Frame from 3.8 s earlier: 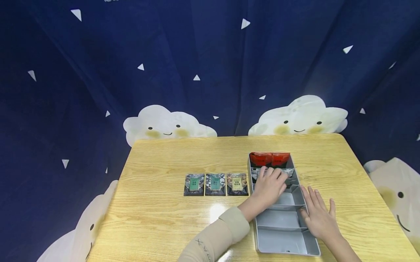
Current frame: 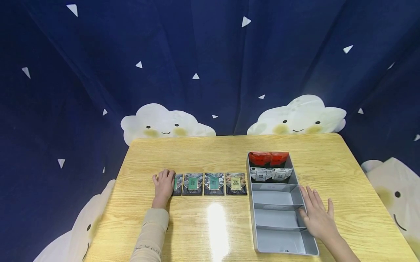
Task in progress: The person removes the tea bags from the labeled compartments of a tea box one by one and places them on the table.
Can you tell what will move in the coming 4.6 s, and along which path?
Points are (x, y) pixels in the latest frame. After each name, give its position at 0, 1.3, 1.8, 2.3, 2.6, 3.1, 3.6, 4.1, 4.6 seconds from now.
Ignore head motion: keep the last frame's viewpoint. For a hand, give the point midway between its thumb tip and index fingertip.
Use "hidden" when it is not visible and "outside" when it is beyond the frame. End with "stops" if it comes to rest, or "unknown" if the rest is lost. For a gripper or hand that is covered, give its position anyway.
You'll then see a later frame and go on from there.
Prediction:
silver tea bag: (261, 175) (261, 175) (261, 175) (261, 175) (261, 175) (261, 175) (269, 176) stops
left hand: (176, 175) (202, 166) (240, 164) (259, 163) (266, 166) (268, 170) (268, 173) stops

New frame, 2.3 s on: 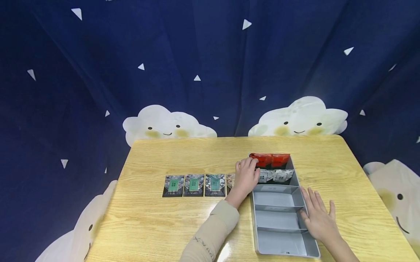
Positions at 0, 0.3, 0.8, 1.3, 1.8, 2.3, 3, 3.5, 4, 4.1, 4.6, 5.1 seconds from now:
silver tea bag: (264, 177) (264, 177) (264, 177) (269, 176) (269, 176) (270, 175) (260, 168) (242, 175) (239, 200) (240, 203) (242, 211) (244, 211)
left hand: (260, 165) (267, 167) (269, 172) (269, 174) (269, 175) (271, 175) (258, 163) (239, 170) (237, 191) (238, 194) (240, 199) (242, 201)

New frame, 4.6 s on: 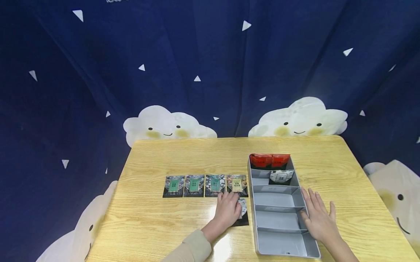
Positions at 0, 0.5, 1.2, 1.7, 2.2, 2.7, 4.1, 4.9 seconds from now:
left hand: (240, 200) (243, 201) (243, 200) (243, 199) (245, 187) (259, 174) (290, 176) (292, 176)

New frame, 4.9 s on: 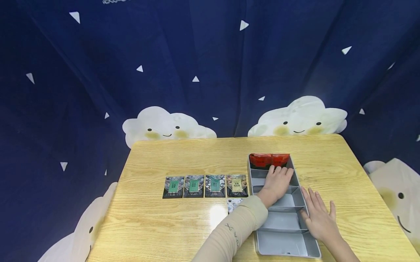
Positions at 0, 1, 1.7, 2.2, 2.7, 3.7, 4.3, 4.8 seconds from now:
silver tea bag: hidden (290, 175) (274, 172) (250, 175) (223, 185) (216, 210) stops
left hand: (291, 175) (288, 174) (273, 169) (251, 170) (225, 178) (220, 198) stops

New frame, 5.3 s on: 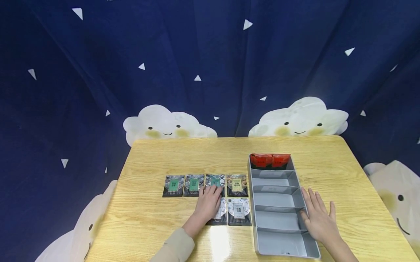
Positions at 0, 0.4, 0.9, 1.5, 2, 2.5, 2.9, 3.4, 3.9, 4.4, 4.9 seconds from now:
red tea bag: (261, 161) (261, 161) (261, 161) (261, 161) (261, 161) (270, 161) (271, 161) (271, 159) (244, 164) (214, 177) (194, 197)
left hand: (224, 192) (241, 172) (260, 160) (264, 156) (266, 157) (266, 159) (269, 160) (269, 159) (241, 163) (211, 175) (192, 192)

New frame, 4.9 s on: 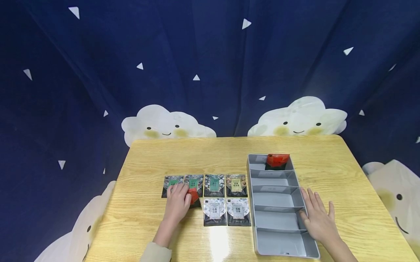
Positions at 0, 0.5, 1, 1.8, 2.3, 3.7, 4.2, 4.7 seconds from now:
red tea bag: (193, 198) (192, 208) (195, 210) (196, 211) (196, 211) (190, 211) stops
left hand: (191, 192) (192, 198) (195, 201) (196, 202) (197, 200) (260, 160) (271, 157) (277, 158)

